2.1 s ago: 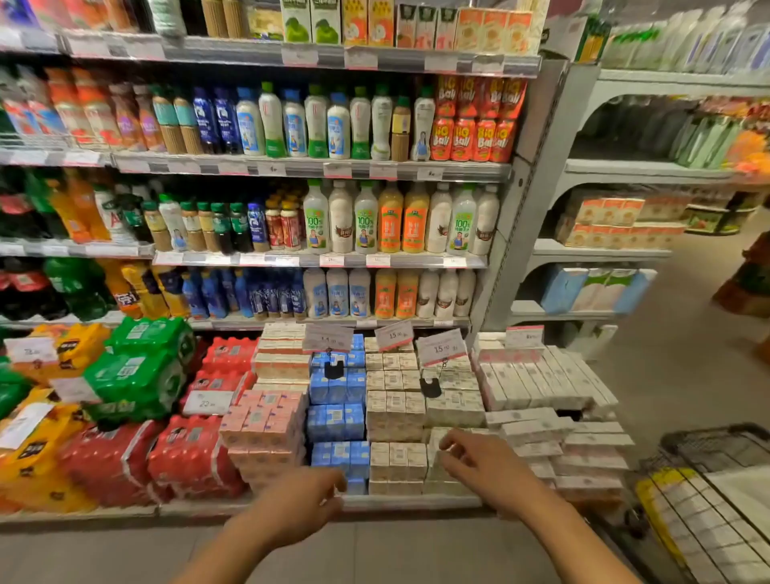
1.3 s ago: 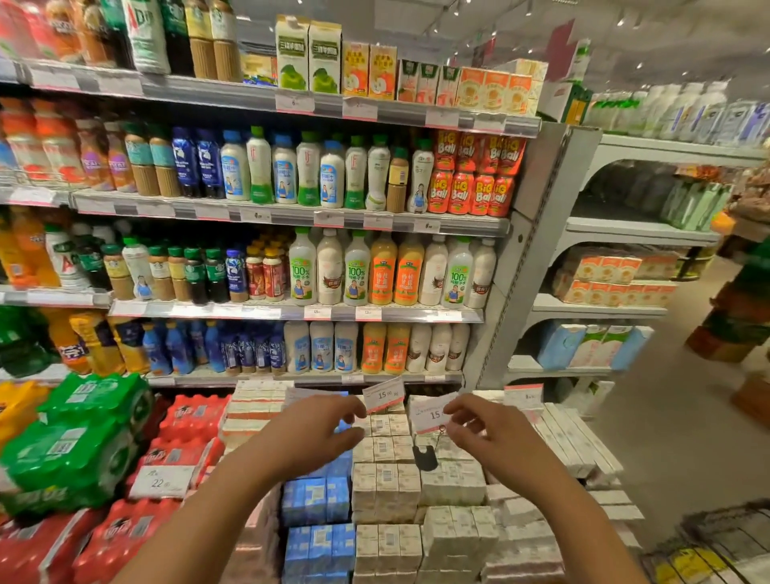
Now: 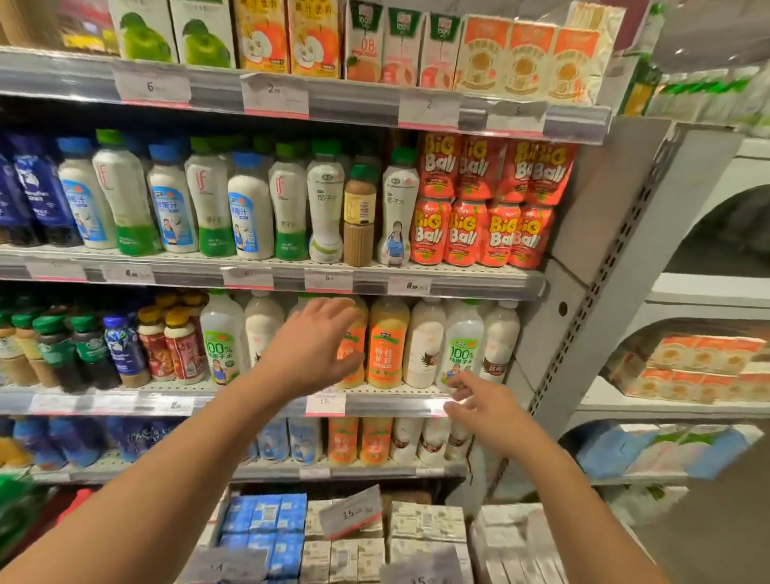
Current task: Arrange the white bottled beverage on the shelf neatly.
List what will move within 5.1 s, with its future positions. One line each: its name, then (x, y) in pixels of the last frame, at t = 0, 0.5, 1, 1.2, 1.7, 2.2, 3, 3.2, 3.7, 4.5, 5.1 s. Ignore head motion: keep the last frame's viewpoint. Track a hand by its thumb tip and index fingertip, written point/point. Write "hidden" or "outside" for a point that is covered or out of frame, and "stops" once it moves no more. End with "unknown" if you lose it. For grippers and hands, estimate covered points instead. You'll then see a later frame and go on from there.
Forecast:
100% coconut water bottle with green cap: (461, 346) (461, 346) (458, 351) (459, 348) (465, 357) (454, 391) (411, 387) (417, 390) (407, 383) (307, 350) (299, 346)
100% coconut water bottle with green cap: (301, 308) (301, 308) (301, 308) (301, 308) (301, 308) (301, 308) (310, 347) (311, 346) (309, 349) (231, 385) (226, 397)
left hand: (365, 354)/(364, 313) (366, 350)/(362, 287) (367, 343)/(358, 294) (367, 337)/(356, 296) (368, 336)/(357, 309) (331, 304)/(336, 292) (315, 314)/(295, 320) (318, 313)/(294, 322) (315, 324)/(307, 324) (223, 335)/(217, 333) (222, 351)/(215, 351)
right hand: (445, 405)/(444, 387) (458, 334)/(484, 312) (460, 311)/(475, 318) (459, 313)/(474, 318) (471, 334)/(487, 332) (464, 363)/(475, 360) (417, 362)/(428, 350) (421, 363)/(432, 354) (412, 355)/(423, 347) (309, 328)/(319, 315) (291, 304)/(315, 313)

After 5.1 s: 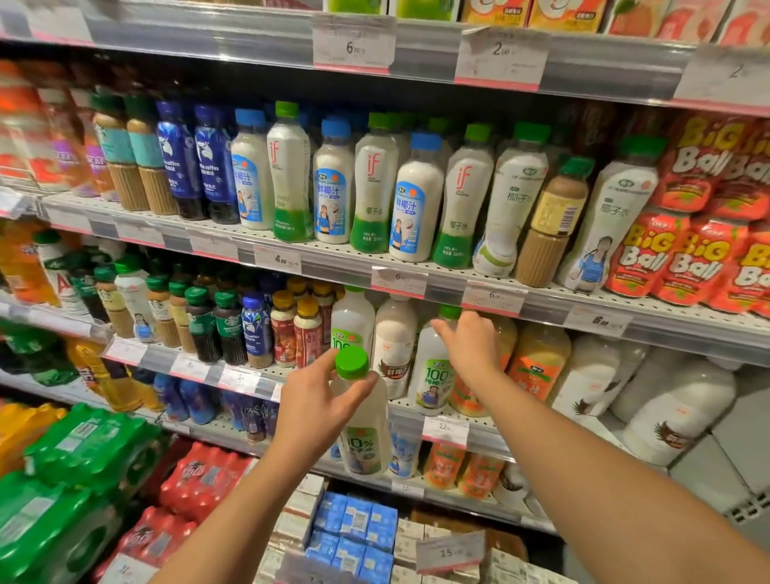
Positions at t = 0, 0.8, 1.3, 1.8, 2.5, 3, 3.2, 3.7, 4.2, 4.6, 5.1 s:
100% coconut water bottle with green cap: (361, 415) (341, 411) (426, 435) (578, 462) (673, 452) (662, 418) (656, 413) (644, 410) (637, 407) (639, 402) (638, 399)
left hand: (377, 372)/(364, 367) (367, 375)/(356, 367) (458, 396)/(436, 388) (615, 440)/(564, 422) (587, 396)/(593, 321) (589, 397)/(590, 320) (588, 397)/(587, 323) (585, 397)/(570, 344) (593, 379)/(563, 353) stops
right hand: (434, 317)/(457, 330) (417, 382)/(422, 386) (409, 471)/(444, 420) (520, 470)/(575, 438) (632, 447)/(684, 438) (629, 412)/(675, 406) (627, 409)/(671, 402) (614, 404)/(677, 411) (616, 423)/(653, 430) (629, 430)/(644, 445) (624, 433)/(632, 439)

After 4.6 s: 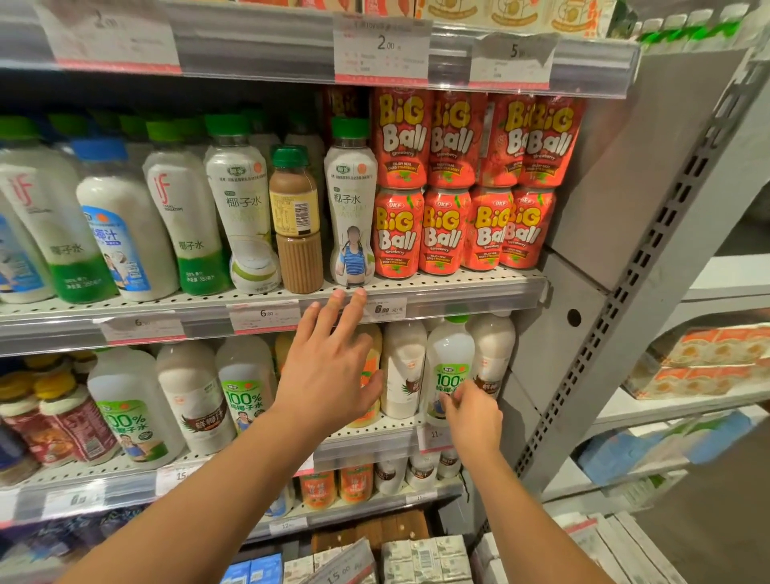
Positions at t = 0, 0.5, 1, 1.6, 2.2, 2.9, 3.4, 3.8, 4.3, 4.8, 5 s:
Starbucks coffee bottle with yellow label: (296, 220) (296, 220) (296, 220) (296, 220) (282, 224) (234, 267) (103, 421) outside outside outside outside
left hand: (382, 368)/(356, 352) (381, 374)/(359, 355) (370, 363)/(358, 344) (218, 395)/(205, 325) (198, 396)/(200, 331) (120, 431)/(122, 373) outside outside outside outside outside
right hand: (447, 395)/(459, 406) (445, 399)/(452, 402) (398, 421)/(400, 417) (285, 212)/(288, 133) (261, 181)/(281, 145) (213, 223)/(235, 182) (46, 376)/(79, 316) outside outside outside outside

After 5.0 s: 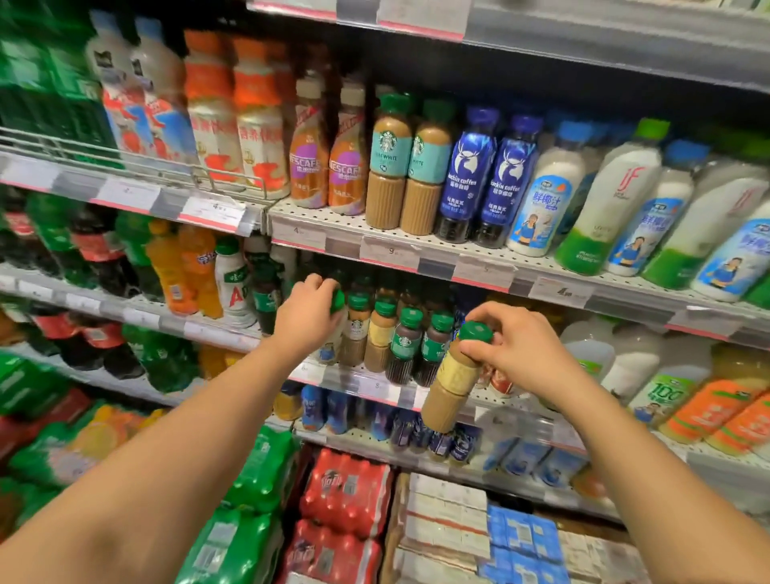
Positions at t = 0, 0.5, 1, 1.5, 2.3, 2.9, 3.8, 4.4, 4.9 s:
Starbucks coffee bottle with yellow label: (455, 377) (357, 360) (326, 332) (329, 330) (327, 325) stops
slim white coconut water bottle with dark green cap: (331, 328) (272, 362) (236, 398) (242, 397) (257, 399) (446, 385) outside outside outside
left hand: (341, 311)/(332, 287) (275, 331)/(261, 309) (240, 368)/(227, 351) (249, 370)/(238, 347) (270, 367)/(257, 343) (475, 346)/(449, 321) (764, 396)/(755, 342) (758, 358)/(723, 316) outside/(745, 323)
right hand: (460, 346)/(466, 327) (370, 351)/(353, 327) (334, 315)/(310, 305) (319, 309)/(315, 296) (329, 307)/(321, 289) (436, 410)/(447, 365) outside outside outside

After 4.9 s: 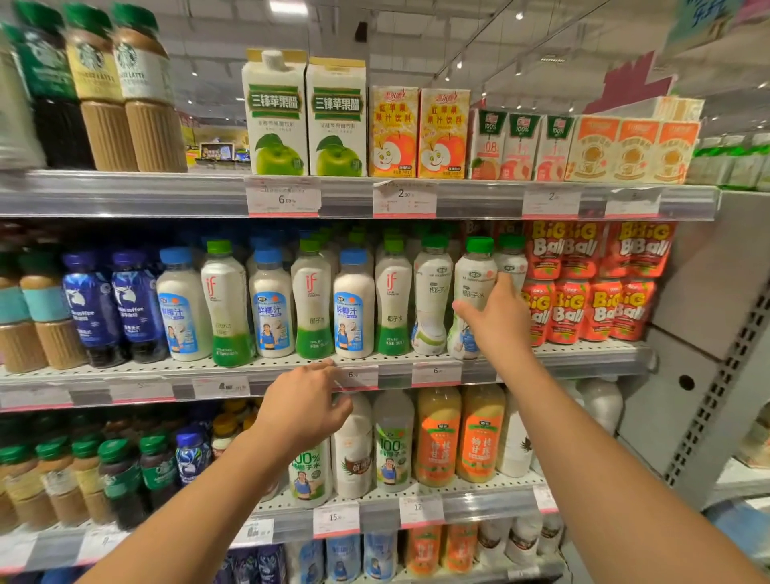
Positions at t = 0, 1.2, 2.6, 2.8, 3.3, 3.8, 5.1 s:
left hand: (350, 393)/(351, 376) (354, 396)/(345, 375) (316, 424)/(328, 391) (278, 404)/(289, 385) (199, 297)/(196, 262) (232, 291)/(201, 235) (237, 301)/(216, 259)
right hand: (456, 301)/(489, 284) (465, 329)/(469, 324) (278, 267)/(287, 232) (292, 262)/(308, 253) (288, 270)/(307, 240) (292, 287)/(296, 239) (296, 276)/(312, 241)

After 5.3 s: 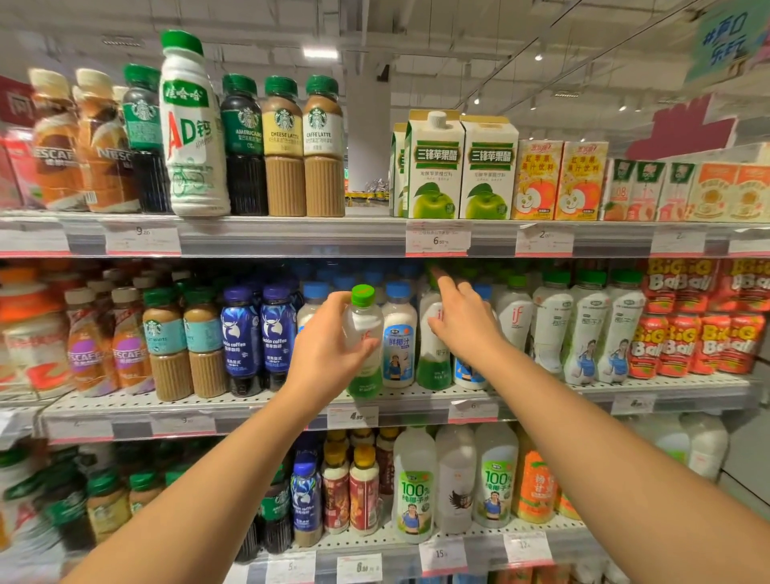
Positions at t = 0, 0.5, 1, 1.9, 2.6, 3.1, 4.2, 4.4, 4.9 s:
white and green 'if' bottle: (363, 342) (346, 344) (362, 332) (354, 335) (359, 324) stops
white coconut milk bottle with blue cap: (469, 367) (469, 367) (469, 367) (469, 367) (469, 367) (469, 367) (498, 340) stops
left hand: (381, 337)/(359, 299) (355, 329)/(334, 300) (311, 312)/(326, 281) (320, 298)/(325, 277) (326, 312)/(331, 285) (344, 316)/(340, 274) (415, 380)/(421, 349) (415, 377)/(420, 348) (416, 354)/(430, 330)
right hand: (432, 315)/(438, 270) (327, 364)/(352, 334) (341, 344)/(376, 331) (351, 368)/(375, 358) (385, 372)/(395, 369) (524, 298)/(522, 297) (474, 307)/(471, 281) (474, 304)/(471, 283) (474, 300)/(475, 282)

